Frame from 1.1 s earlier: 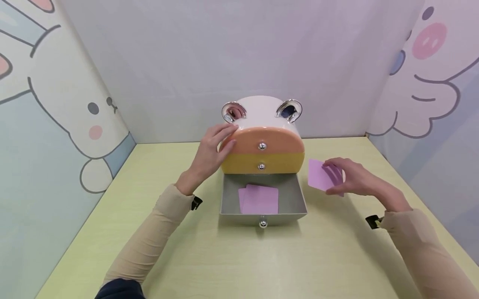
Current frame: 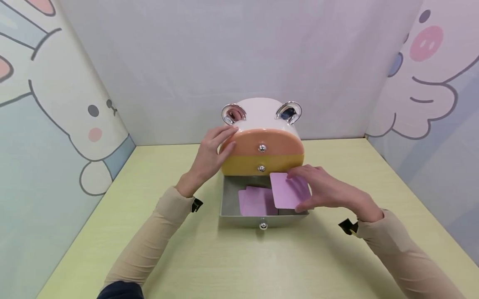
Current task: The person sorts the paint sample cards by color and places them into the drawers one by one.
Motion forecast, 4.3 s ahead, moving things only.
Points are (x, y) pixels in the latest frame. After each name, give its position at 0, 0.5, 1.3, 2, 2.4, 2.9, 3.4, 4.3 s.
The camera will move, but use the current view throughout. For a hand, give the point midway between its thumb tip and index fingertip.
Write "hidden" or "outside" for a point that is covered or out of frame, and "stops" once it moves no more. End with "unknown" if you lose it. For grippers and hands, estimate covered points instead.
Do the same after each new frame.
pink-purple paint sample card: (289, 191) (268, 203) (267, 196) (267, 196) (267, 196) (267, 196) hidden hidden
gray drawer with silver knob: (263, 203) (263, 203) (263, 204) (264, 201) (264, 197) (263, 192) (262, 187) (261, 181)
right hand: (293, 196) (282, 204) (258, 233) (258, 229) (259, 220) (259, 210) (257, 199) (256, 194)

